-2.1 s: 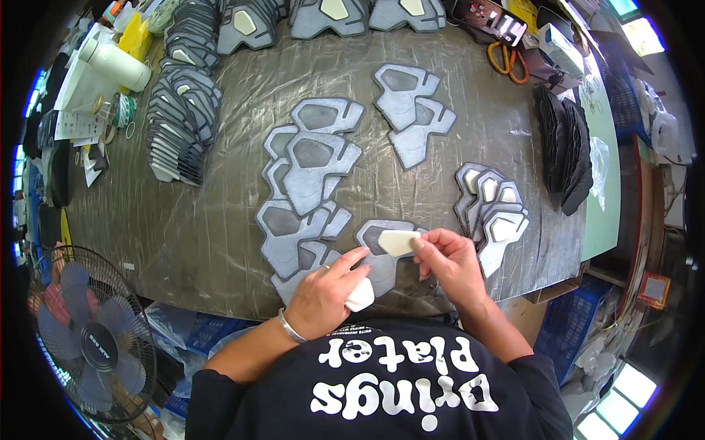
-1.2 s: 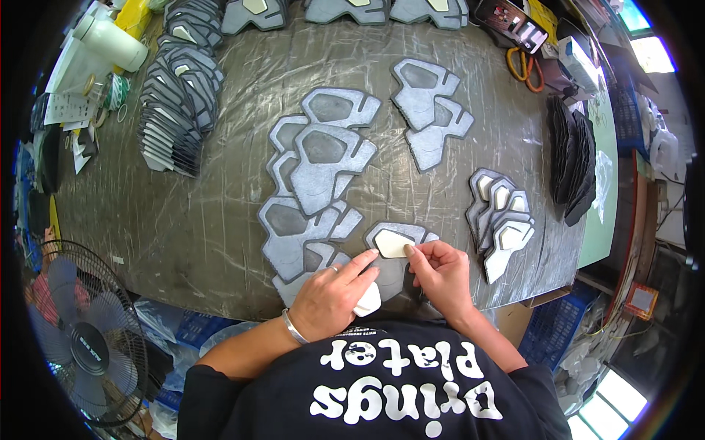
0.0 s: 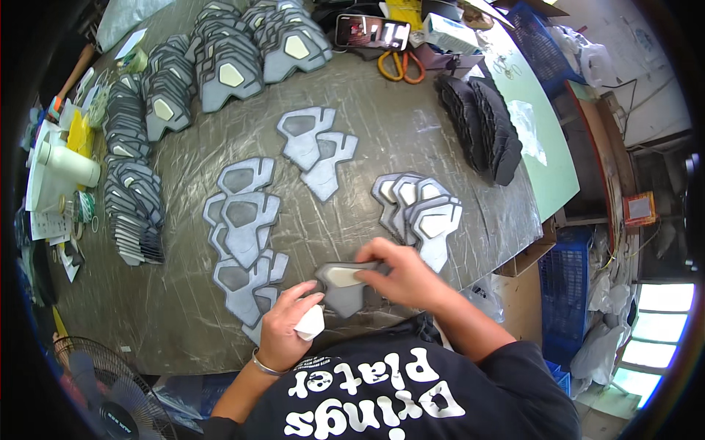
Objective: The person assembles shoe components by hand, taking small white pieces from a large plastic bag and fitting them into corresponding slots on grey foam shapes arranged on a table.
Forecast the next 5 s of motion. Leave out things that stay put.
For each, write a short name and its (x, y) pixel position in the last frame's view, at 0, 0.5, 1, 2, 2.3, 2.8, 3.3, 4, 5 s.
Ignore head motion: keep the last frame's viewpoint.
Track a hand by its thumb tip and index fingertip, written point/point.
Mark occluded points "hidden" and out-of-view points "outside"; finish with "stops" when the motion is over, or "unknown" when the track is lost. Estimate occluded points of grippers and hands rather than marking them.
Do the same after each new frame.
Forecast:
stack of white inserts: (310, 322) (334, 306) (328, 250) (304, 202) (320, 214) (309, 282) (326, 303) (314, 296) (326, 299)
white pentagonal insert: (344, 276) hidden hidden (443, 185) stops
grey foam shoe panel: (346, 288) (431, 206) (434, 203) (440, 197) stops
grey foam shoe panel: (328, 165) (328, 165) (328, 165) (328, 165) (338, 218) (367, 285) (371, 268) (348, 259) (343, 261)
grey foam shoe panel: (303, 133) (303, 133) (310, 134) (325, 156) (320, 164) (333, 210) stops
left hand: (318, 314)/(322, 294) (347, 294)/(350, 285) (335, 246)/(336, 229) (303, 204)/(303, 182) (315, 218)/(318, 196) (321, 271)/(327, 262) (334, 291)/(339, 281) (324, 282)/(333, 271) (323, 279)/(335, 260)
right hand: (365, 274)/(368, 255) (400, 228)/(410, 189) (330, 123)/(331, 97) (347, 154)/(347, 141) (328, 160)/(318, 143) (342, 258)/(329, 234) (392, 295)/(403, 270) (370, 277)/(372, 262) (350, 294)/(338, 281)

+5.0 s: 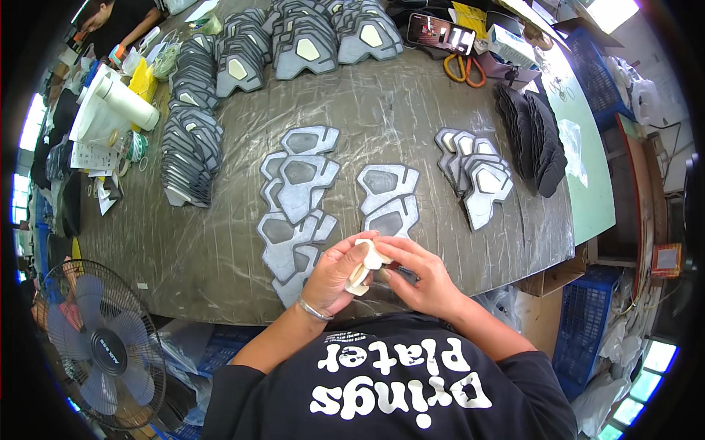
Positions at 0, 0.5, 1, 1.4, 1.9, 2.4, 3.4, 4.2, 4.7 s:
stack of white inserts: (362, 267) (362, 274) hidden hidden hidden hidden (354, 254) hidden hidden
grey foam shoe panel: (391, 223) (391, 223) (391, 223) (388, 230) (391, 233) (394, 242) (487, 212) stops
white pentagonal insert: (373, 254) (412, 228) (389, 234) (390, 233) (388, 232) (389, 234) (489, 201) stops
grey foam shoe panel: (384, 185) (384, 185) (384, 185) (384, 185) (384, 185) (384, 185) (379, 227) (383, 229) (385, 232)
left hand: (365, 245)/(378, 233) (369, 267)/(378, 248) (373, 270)/(376, 257) (375, 273)/(379, 260) (372, 272)/(378, 260) (373, 269)/(377, 257) (357, 239)/(359, 220) (369, 260)/(367, 230) (370, 267)/(368, 232)
right hand: (388, 264)/(379, 249) (427, 229)/(424, 232) (403, 226)/(407, 232) (404, 226)/(409, 232) (402, 226)/(410, 232) (398, 237)/(401, 208) (393, 239)/(382, 209) (395, 215)/(396, 224) (398, 220)/(403, 230)

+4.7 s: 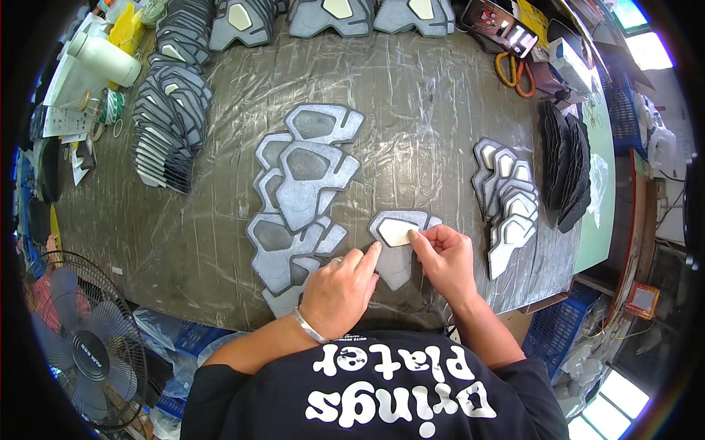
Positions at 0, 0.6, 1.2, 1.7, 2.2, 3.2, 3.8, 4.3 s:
stack of white inserts: hidden hidden hidden (358, 275) (321, 291) (272, 216) (270, 228) hidden
grey foam shoe panel: (397, 245) (396, 247) (397, 245) (513, 249) (525, 219) stops
white pentagonal insert: (397, 232) (396, 233) (396, 231) (521, 239) (528, 211) stops
grey foam shoe panel: (311, 179) (311, 179) (311, 179) (311, 179) (311, 179) (318, 126) (330, 95) (328, 107)
left hand: (374, 281)/(378, 244) (374, 274)/(385, 226) (368, 267)/(379, 228) (369, 250)/(371, 229) (324, 270)/(321, 239) (285, 213)/(280, 195) (280, 227)/(273, 207) (272, 200)/(282, 176)
right hand: (413, 233)/(415, 243) (406, 237)/(413, 246) (405, 234)/(427, 220) (532, 244)/(540, 227) (343, 314)/(333, 299) (333, 165)/(334, 155) (347, 88)/(349, 88) (339, 95)/(340, 90)

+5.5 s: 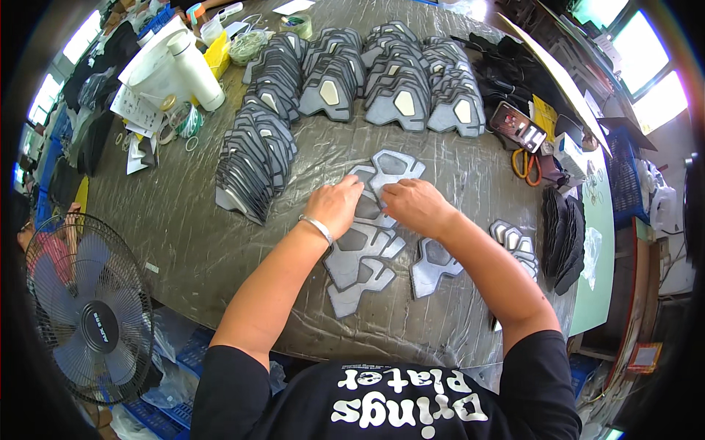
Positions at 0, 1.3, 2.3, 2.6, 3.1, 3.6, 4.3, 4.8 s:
stack of white inserts: hidden (310, 171) (390, 314) (390, 318) hidden hidden hidden hidden
grey foam shoe panel: (433, 265) (423, 301) (430, 306) (430, 306) (430, 306) (425, 304) stops
white pentagonal insert: hidden hidden (421, 294) (418, 318) (423, 302) stops
grey foam shoe panel: (393, 174) (437, 257) stops
left hand: (345, 199)/(358, 187) (323, 172)/(323, 155) (416, 308)/(416, 301) (412, 323)/(414, 317) (401, 323)/(409, 308) (399, 328)/(409, 311) (399, 325)/(405, 313) (398, 321)/(406, 310)
right hand: (387, 211)/(390, 200) (421, 344)/(421, 336) (427, 307)/(422, 294) (441, 318)/(439, 313) (441, 303)/(437, 308) (437, 300)/(436, 307) (433, 301)/(439, 308) (438, 305)/(448, 294)

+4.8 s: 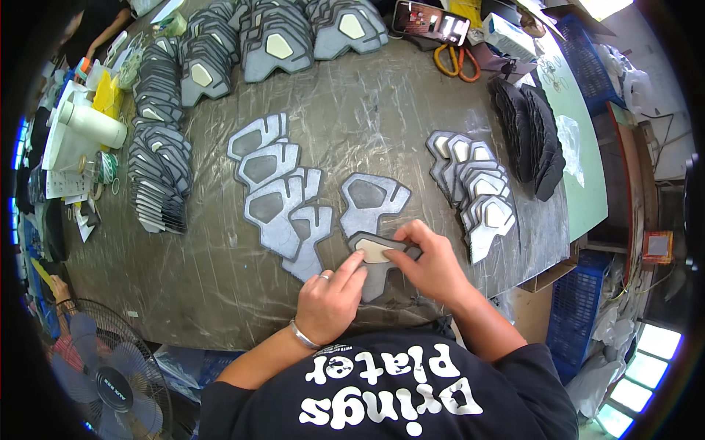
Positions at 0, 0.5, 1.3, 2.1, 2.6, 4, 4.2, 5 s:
stack of white inserts: hidden (335, 268) (335, 282) hidden hidden hidden hidden (258, 263)
grey foam shoe panel: (376, 262) (484, 239) (484, 239) (484, 239) (484, 239) (484, 239) (484, 239) hidden
white pentagonal insert: (373, 252) (488, 230) (488, 230) (488, 230) (488, 230) (488, 230) (488, 230) hidden
grey foam shoe panel: (371, 201) (371, 201) (371, 201) (371, 201) (367, 253) (371, 251) (365, 252) (487, 247)
white pentagonal insert: hidden hidden (347, 266) (373, 247) (369, 242) (367, 240) (362, 238) (494, 235)
left hand: (355, 284)/(358, 269) (344, 268)/(343, 235) (319, 258)/(341, 247) (355, 293)/(353, 266) (354, 292)/(354, 267) (350, 295)/(353, 270) (346, 294)/(347, 269) (278, 257)/(258, 242)
right hand: (394, 253)/(402, 237) (406, 201)/(402, 168) (362, 283)/(361, 272) (390, 242)/(391, 248) (386, 236)/(390, 242) (381, 240)/(396, 236) (369, 249)/(377, 217) (345, 248)/(350, 205)

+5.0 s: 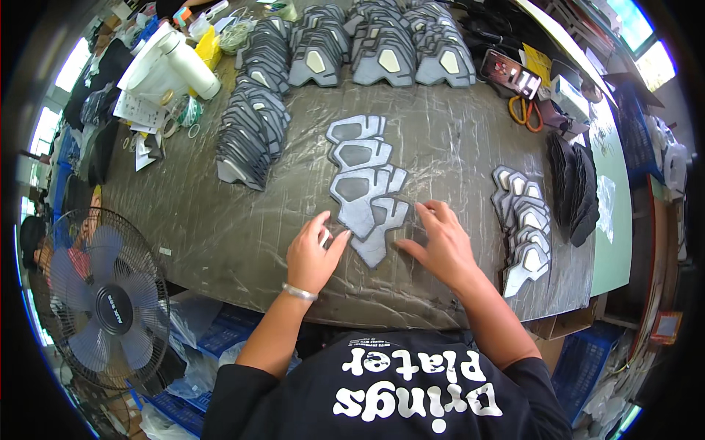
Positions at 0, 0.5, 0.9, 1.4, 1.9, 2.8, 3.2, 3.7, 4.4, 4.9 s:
stack of white inserts: (325, 236) (328, 220) (339, 247) (346, 240) (362, 232) (353, 250) (385, 296) hidden hidden hidden
grey foam shoe panel: (378, 229) (379, 236) (382, 242) (409, 237) (407, 235) (412, 283) (415, 288) stops
white pentagonal insert: hidden hidden hidden hidden hidden hidden (409, 267) (418, 283) (416, 285) (412, 280)
grey foam shoe panel: (356, 198) (360, 202) (363, 205) (379, 206) (382, 205) (375, 209) stops
left hand: (346, 236)/(331, 218) (347, 214)/(340, 217) (348, 218)/(345, 221) (371, 238)/(356, 211) (374, 229)/(378, 224) (370, 240)/(374, 224) (391, 249)/(413, 248) (395, 288)/(407, 279) (401, 291)/(404, 283) (389, 293)/(393, 284)
right hand: (408, 244)/(422, 208) (397, 219)/(403, 207) (403, 226)/(411, 216) (406, 247)/(404, 229) (411, 246)/(409, 227) (444, 282)/(453, 291) (415, 268)/(414, 259) (436, 280)/(428, 283) (429, 290)/(433, 284) (426, 277)/(428, 286)

